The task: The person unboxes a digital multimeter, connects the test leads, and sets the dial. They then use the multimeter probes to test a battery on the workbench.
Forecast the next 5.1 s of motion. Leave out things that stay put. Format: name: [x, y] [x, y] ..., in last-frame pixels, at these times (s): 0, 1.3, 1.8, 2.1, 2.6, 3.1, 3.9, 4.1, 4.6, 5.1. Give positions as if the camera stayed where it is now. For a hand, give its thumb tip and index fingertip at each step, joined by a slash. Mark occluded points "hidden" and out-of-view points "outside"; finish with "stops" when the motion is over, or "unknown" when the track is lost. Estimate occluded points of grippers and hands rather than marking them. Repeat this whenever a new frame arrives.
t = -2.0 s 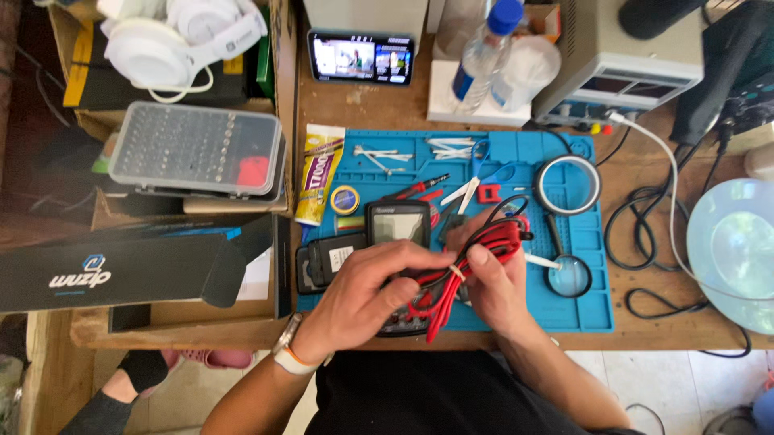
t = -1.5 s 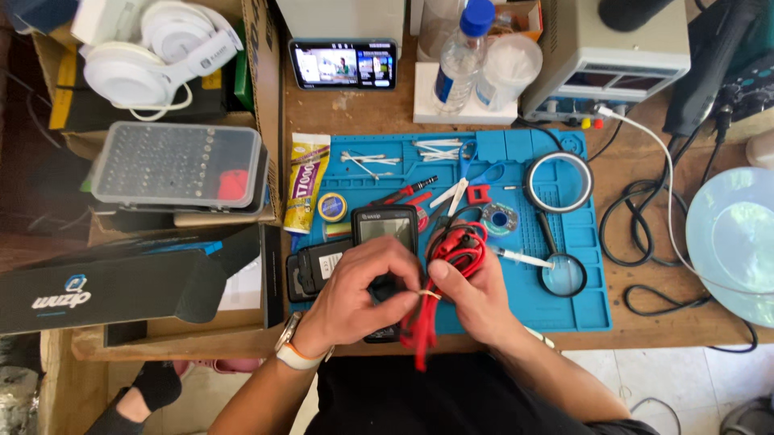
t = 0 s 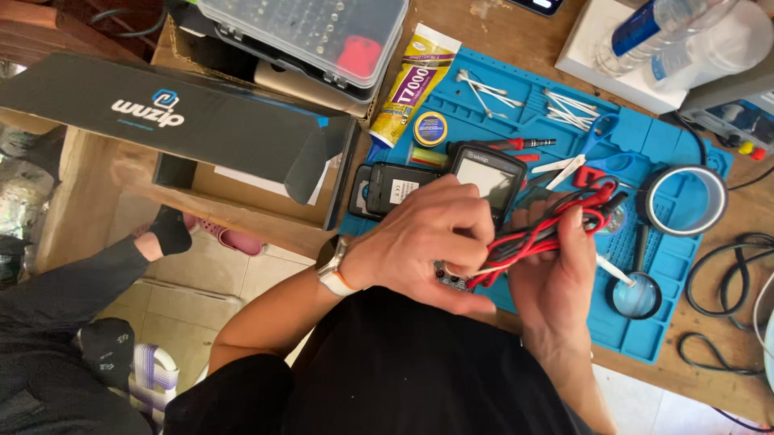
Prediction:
red and black test leads: [550, 232] [593, 224] [575, 218] [560, 215] [538, 212] [545, 217] [529, 235] [531, 242] [528, 239] [557, 272]
small beige rubber band: hidden [422, 256] [320, 208] [280, 189] hidden hidden hidden hidden hidden hidden
small red probe cap: hidden hidden hidden hidden hidden hidden [438, 185] [433, 192] [424, 224] hidden
left hand: [500, 320]/[446, 276] [466, 252]/[421, 269] [352, 224]/[319, 234] [297, 201]/[266, 203] [159, 166]/[79, 88] [232, 262]/[193, 199] [315, 226]/[289, 174] [330, 241]/[295, 174] [456, 242]/[444, 224] [478, 259]/[479, 244]
right hand: [580, 218]/[553, 235] [631, 234]/[592, 245] [608, 237]/[581, 235] [594, 233]/[564, 244] [577, 231]/[541, 264] [581, 234]/[552, 247] [548, 242]/[550, 241] [550, 242]/[546, 240] [557, 247]/[564, 224] [549, 269]/[532, 260]

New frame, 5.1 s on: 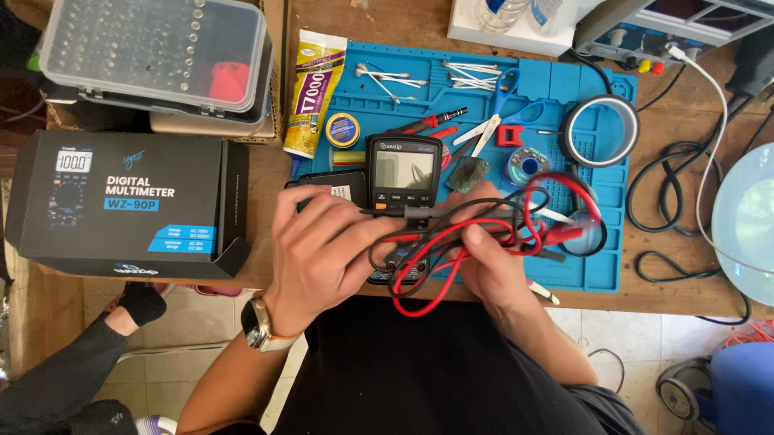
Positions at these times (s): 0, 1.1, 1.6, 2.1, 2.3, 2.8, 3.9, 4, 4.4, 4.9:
red and black test leads: [478, 236] [485, 242] [475, 241] [467, 245] [496, 237] [466, 236] [445, 236] stops
black cardboard multimeter box: [131, 203] [131, 203] [131, 203] [131, 203] [131, 203] [131, 203] [71, 223] [98, 217] [110, 221] [143, 213]
small red probe cap: hidden [368, 222] [377, 219] [356, 222] [270, 228] [86, 312] [113, 289] hidden hidden hidden
left hand: [397, 245]/[399, 230] [382, 226]/[389, 211] [387, 222]/[390, 218] [368, 226]/[353, 237] [288, 233]/[290, 236] [66, 327]/[118, 313] [105, 291]/[108, 301] [128, 272]/[116, 302] [88, 301]/[8, 294] [195, 290]/[18, 281]
right hand: [471, 235]/[459, 229] [486, 229]/[482, 223] [468, 231]/[458, 220] [454, 235]/[440, 222] [502, 221]/[481, 214] [489, 222]/[467, 222] [468, 221]/[451, 224] [470, 220]/[451, 224] [463, 219]/[450, 222] [469, 214]/[455, 218]

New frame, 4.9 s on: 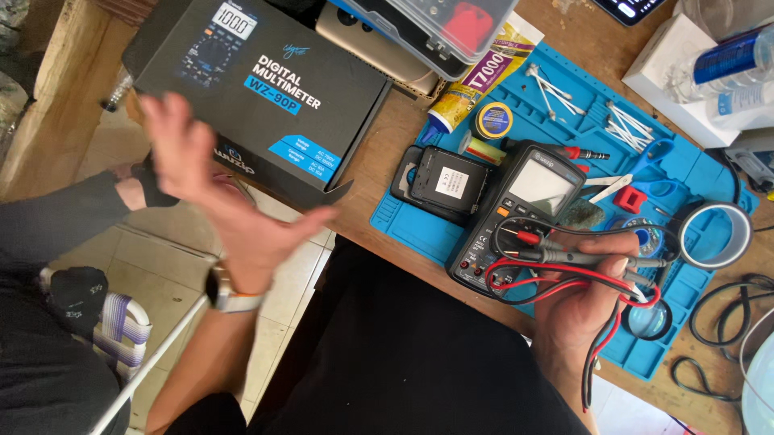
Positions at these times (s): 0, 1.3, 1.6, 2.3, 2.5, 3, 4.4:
red and black test leads: [580, 268] [646, 323] [681, 349] stops
left hand: [331, 216]/[198, 130] [533, 136]/[632, 134] [607, 38]/[677, 30] [565, 37]/[641, 26] [562, 40]/[637, 27] [560, 38]/[639, 24] [621, 154]/[670, 136]
right hand: [625, 266]/[589, 259] [668, 316]/[617, 293] [709, 344]/[645, 315] [707, 348]/[643, 319] stops

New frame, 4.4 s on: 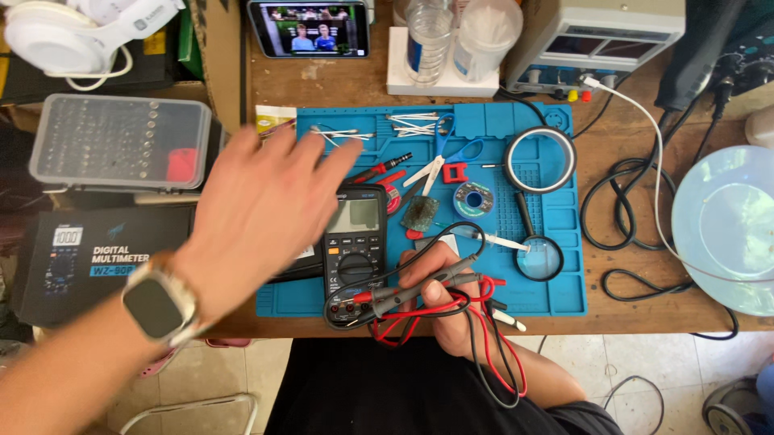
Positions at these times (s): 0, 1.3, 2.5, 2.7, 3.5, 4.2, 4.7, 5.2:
red and black test leads: [435, 302] [500, 252] [575, 263] [538, 271] [422, 295] [427, 297] [424, 284] [459, 282]
left hand: [323, 180]/[347, 148] [311, 261]/[315, 247] [407, 300]/[407, 298] [406, 302]/[409, 295] [395, 299]/[393, 259] [415, 319]/[409, 305] [363, 303]/[352, 299] [415, 325]/[450, 297]
right hand: [430, 291]/[409, 290] [525, 245]/[528, 228] [710, 225]/[683, 230] [609, 274]/[594, 249] [386, 310]/[402, 237] [414, 328]/[397, 246] [627, 307]/[587, 289] [550, 215]/[544, 270]

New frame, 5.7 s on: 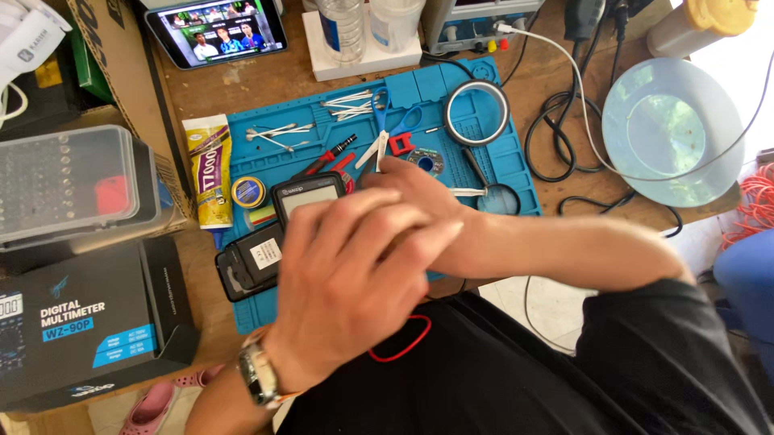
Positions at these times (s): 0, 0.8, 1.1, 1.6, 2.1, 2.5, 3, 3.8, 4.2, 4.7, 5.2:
red and black test leads: [405, 336] [335, 282] [338, 271] [368, 261] [360, 271] [359, 280] [392, 255] [380, 260] [376, 262] [364, 263] [355, 258]
black digital multimeter: [310, 211] [310, 211] [310, 211] [310, 211] [310, 211] [310, 211] [311, 244] [321, 242] [325, 237] [297, 230] [292, 217]
left hand: [421, 239]/[451, 228] [521, 230]/[513, 239] [467, 287]/[472, 292] [339, 250]/[300, 209] [353, 260]/[329, 221] [353, 271]/[327, 256] [338, 347]/[310, 225] [372, 315]/[311, 244] [373, 304]/[317, 247] [357, 292]/[304, 277] [245, 262]/[263, 194]
right hand: [374, 218]/[383, 234] [302, 237]/[319, 229] [333, 233]/[351, 215] [366, 236]/[410, 238] [368, 250]/[394, 251] [352, 269]/[381, 259] [401, 217]/[411, 202] [382, 229]/[378, 228] [360, 220]/[381, 222] [358, 235]/[338, 225] [341, 234]/[337, 257]

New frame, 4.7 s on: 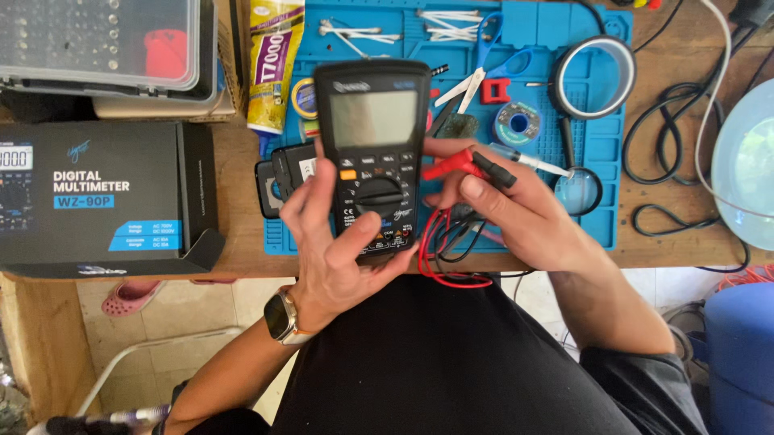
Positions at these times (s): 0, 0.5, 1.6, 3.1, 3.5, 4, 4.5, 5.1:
red and black test leads: [455, 224] [452, 216] [423, 236] [417, 246] [414, 249] [413, 250] [411, 251] [405, 238]
black digital multimeter: [373, 163] [381, 147] [313, 141] [331, 154] [331, 156] [342, 153] [345, 154] [312, 144]
left hand: [418, 248]/[379, 220] [337, 188]/[357, 110] [269, 169]/[350, 116] [300, 186]/[353, 138] [289, 174]/[374, 142] [305, 177]/[366, 140] [307, 176]/[369, 139] [250, 174]/[325, 107]
right hand: [463, 191]/[430, 171] [449, 185]/[425, 208] [432, 207]/[429, 206] [409, 247]/[394, 187] [404, 245]/[388, 188] [405, 244]/[391, 194] [403, 235]/[390, 191] [443, 207]/[451, 192]

